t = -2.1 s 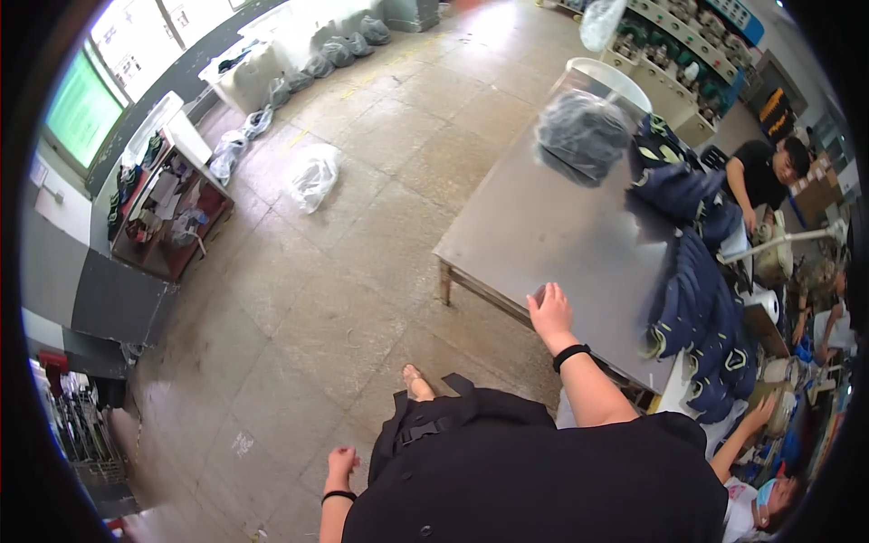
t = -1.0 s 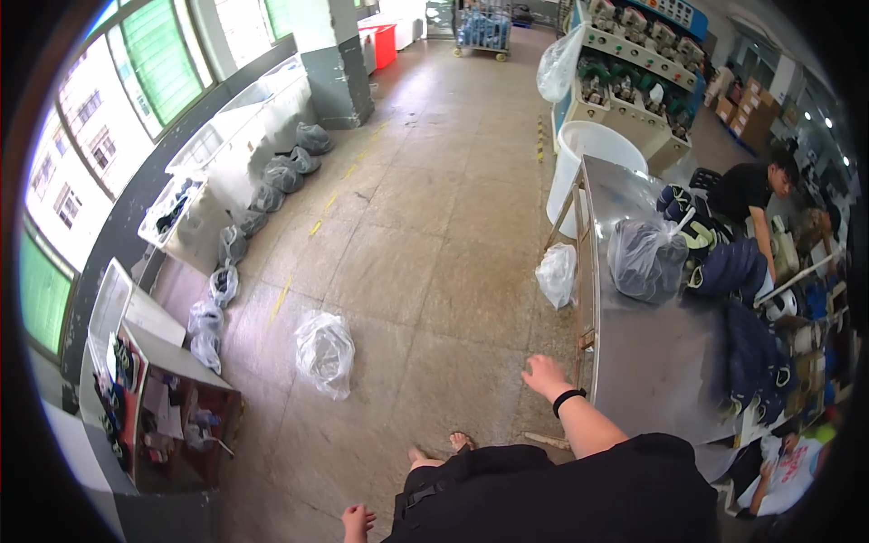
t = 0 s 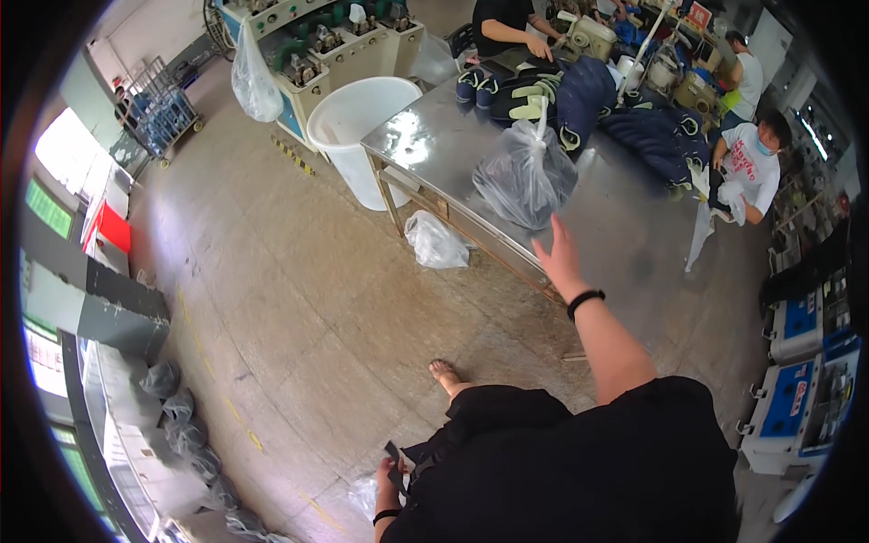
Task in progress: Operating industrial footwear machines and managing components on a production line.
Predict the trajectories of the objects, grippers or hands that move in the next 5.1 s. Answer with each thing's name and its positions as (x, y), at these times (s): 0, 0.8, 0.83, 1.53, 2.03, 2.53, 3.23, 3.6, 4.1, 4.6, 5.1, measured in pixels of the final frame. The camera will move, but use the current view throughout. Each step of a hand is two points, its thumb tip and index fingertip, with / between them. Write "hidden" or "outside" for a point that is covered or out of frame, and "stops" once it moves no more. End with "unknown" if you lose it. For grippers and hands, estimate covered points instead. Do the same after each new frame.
small plastic bag with handles and label: hidden (550, 522) (550, 522) (550, 522) (550, 522) (550, 522) (550, 522) (550, 522) (550, 522) (529, 501) outside
left hand: (397, 459)/(393, 457) (310, 374)/(308, 377) (306, 363)/(304, 366) (299, 245)/(294, 250) (364, 213)/(364, 213) (436, 231)/(440, 226) (574, 334)/(572, 332) (602, 392)/(601, 387) (583, 426)/(580, 419) (567, 463)/(564, 455) (534, 473)/(533, 466)
right hand: (535, 242)/(553, 218) (535, 193)/(555, 190) (533, 191)/(555, 188) (438, 330)/(443, 342) (460, 331)/(459, 338) (463, 425)/(458, 426) (455, 430)/(446, 431) (538, 489)/(535, 489) (524, 522)/(525, 520) (492, 519)/(489, 518) outside

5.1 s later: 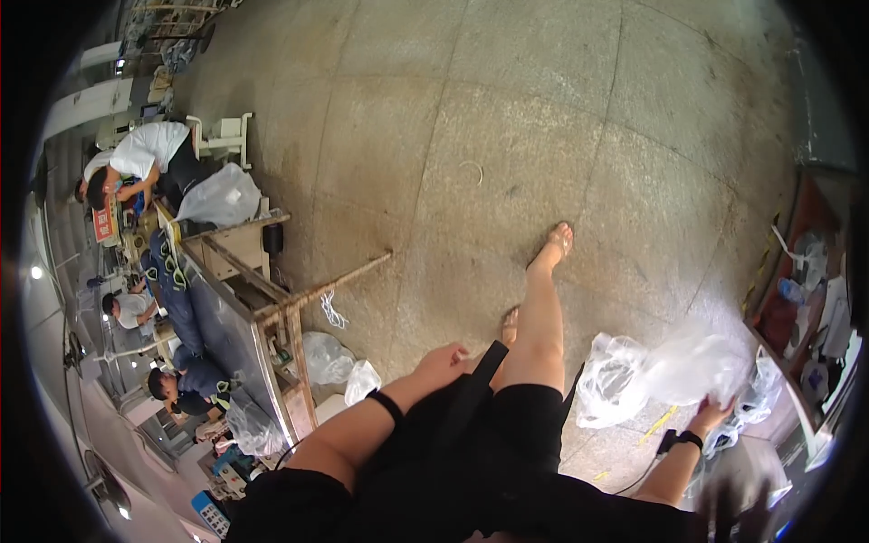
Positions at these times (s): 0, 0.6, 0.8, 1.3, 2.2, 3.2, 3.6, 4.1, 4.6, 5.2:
large clear plastic bag: (611, 380) (611, 380) (611, 380) (593, 382) (661, 538) hidden outside hidden hidden hidden
small plastic bag with handles and label: (698, 364) (726, 450) (699, 412) (596, 349) (628, 531) hidden hidden hidden hidden hidden
left hand: (470, 361)/(468, 354) (458, 403)/(460, 397) (460, 410)/(458, 402) (475, 372)/(464, 371) (647, 533)/(667, 499) unknown
right hand: (717, 403)/(733, 400) (672, 414)/(705, 431) (637, 385)/(672, 392) (564, 373)/(556, 375) (627, 542)/(645, 541) unknown

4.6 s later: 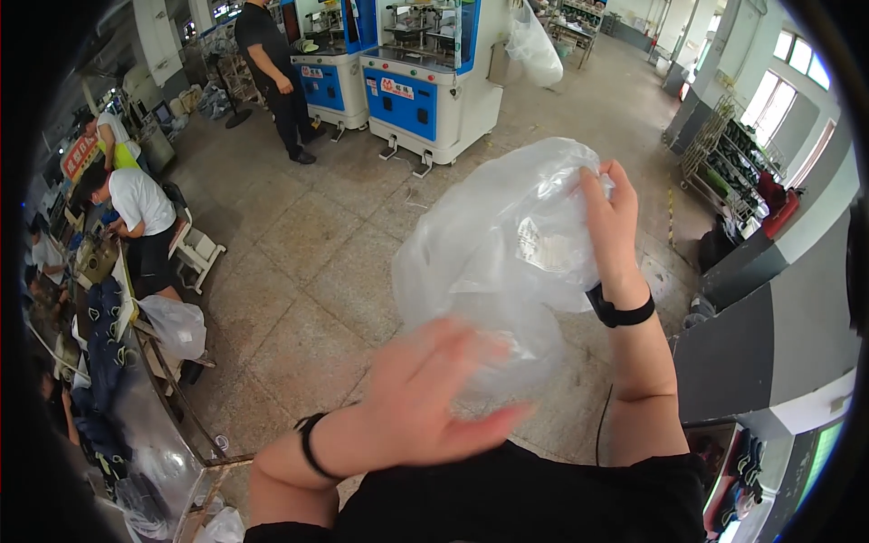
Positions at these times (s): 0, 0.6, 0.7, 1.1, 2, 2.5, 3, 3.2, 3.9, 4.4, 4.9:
large clear plastic bag: (475, 271) (528, 255) (526, 244) (522, 189) (486, 185) (487, 173) (443, 183) (457, 154) (404, 85) (377, 72) (358, 57)
small plastic bag with handles and label: (559, 251) (617, 276) (619, 275) (610, 218) (527, 213) (540, 147) (550, 145) (505, 131) (434, 78) (405, 46) (389, 49)
left hand: (512, 392)/(490, 333) (455, 191)/(447, 186) (457, 169)/(448, 165) (465, 121)/(461, 116) (421, 152)/(426, 155) (475, 134)/(466, 127) (398, 129)/(394, 137) (437, 115)/(424, 124) (392, 65)/(392, 71) (359, 77)/(351, 78) (345, 32)/(347, 34)
right hand: (589, 173)/(593, 183) (637, 193)/(636, 202) (640, 191)/(638, 199) (626, 137)/(627, 144) (544, 166)/(548, 171) (488, 132)/(488, 131) (490, 136)/(493, 130) (447, 142)/(442, 126) (388, 90)/(388, 88) (367, 64)/(362, 56) (354, 55)/(347, 61)

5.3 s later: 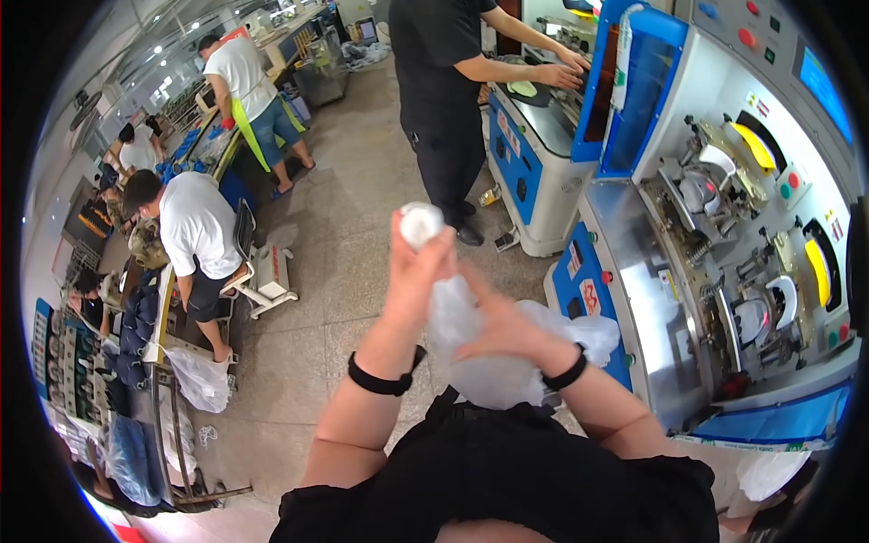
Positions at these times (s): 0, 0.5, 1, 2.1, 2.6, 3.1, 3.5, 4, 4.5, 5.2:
large clear plastic bag: (462, 326) (431, 267) (416, 332) (430, 350) (372, 309) (363, 318) (397, 331) (352, 296) (375, 287) (399, 287)
small plastic bag with handles and label: (570, 337) (549, 227) (494, 374) (523, 284) (435, 376) (489, 359) (503, 311) (480, 328) (436, 377) (450, 367)
left hand: (437, 224)/(430, 224) (442, 356)/(436, 322) (404, 336)/(413, 324) (429, 353)/(422, 351) (361, 305)/(372, 293) (351, 313)/(357, 307) (392, 320)/(383, 317) (348, 291)/(357, 287) (385, 293)/(379, 285) (408, 296)/(404, 279)
right hand: (464, 329)/(468, 276) (447, 271)/(429, 261) (446, 336)/(432, 317) (429, 327)/(425, 323) (411, 331)/(409, 335) (415, 348)/(413, 340) (406, 349)/(408, 341) (373, 329)/(368, 325) (392, 317)/(383, 300) (411, 309)/(414, 303)

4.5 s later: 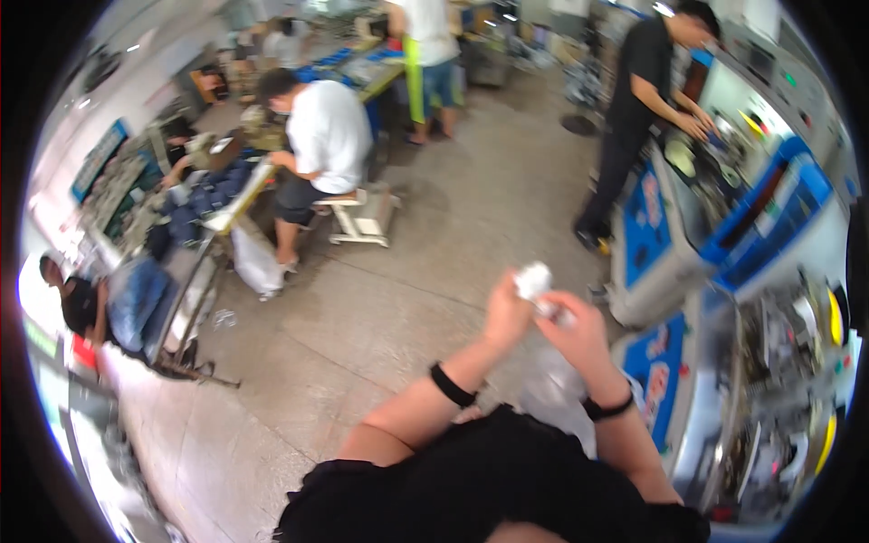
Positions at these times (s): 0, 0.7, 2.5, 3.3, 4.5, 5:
large clear plastic bag: (534, 284) (555, 295) (551, 335) (534, 282) (701, 312) hidden
small plastic bag with handles and label: (557, 391) (567, 387) (581, 408) (624, 348) (663, 363) (683, 328)
left hand: (532, 293)/(529, 282) (556, 306)/(558, 290) (538, 344)/(562, 308) (533, 273)/(550, 271) (701, 297)/(694, 307) (659, 306)/(654, 303)
right hand: (545, 320)/(544, 300) (559, 320)/(568, 316) (555, 357)/(564, 342) (550, 301)/(562, 276) (697, 321)/(692, 323) (737, 309)/(732, 316)

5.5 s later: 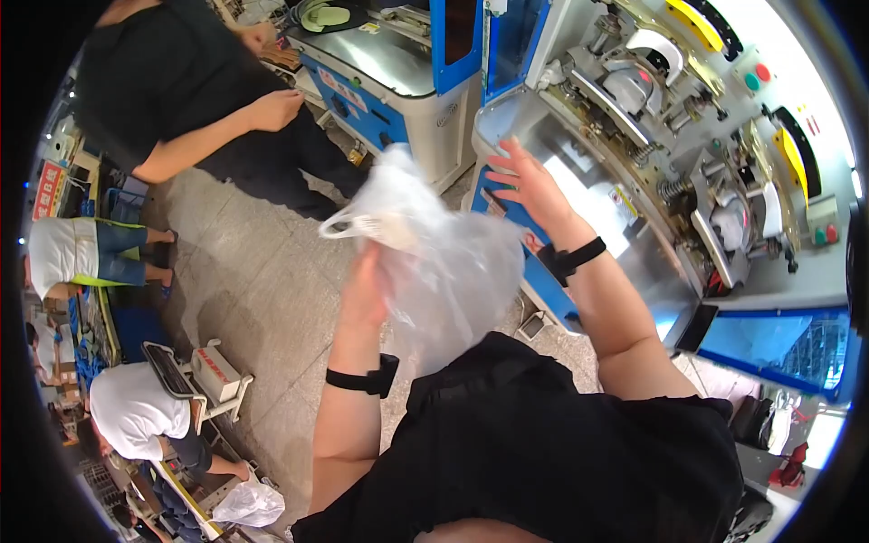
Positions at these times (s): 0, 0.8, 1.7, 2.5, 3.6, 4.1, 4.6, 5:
small plastic bag with handles and label: (434, 265) (333, 472) outside outside outside outside outside outside
left hand: (385, 248)/(395, 238) (294, 507)/(294, 496) outside outside outside outside outside outside
right hand: (517, 147)/(498, 154) (321, 414)/(322, 410) outside outside (482, 514)/(481, 507) outside outside outside

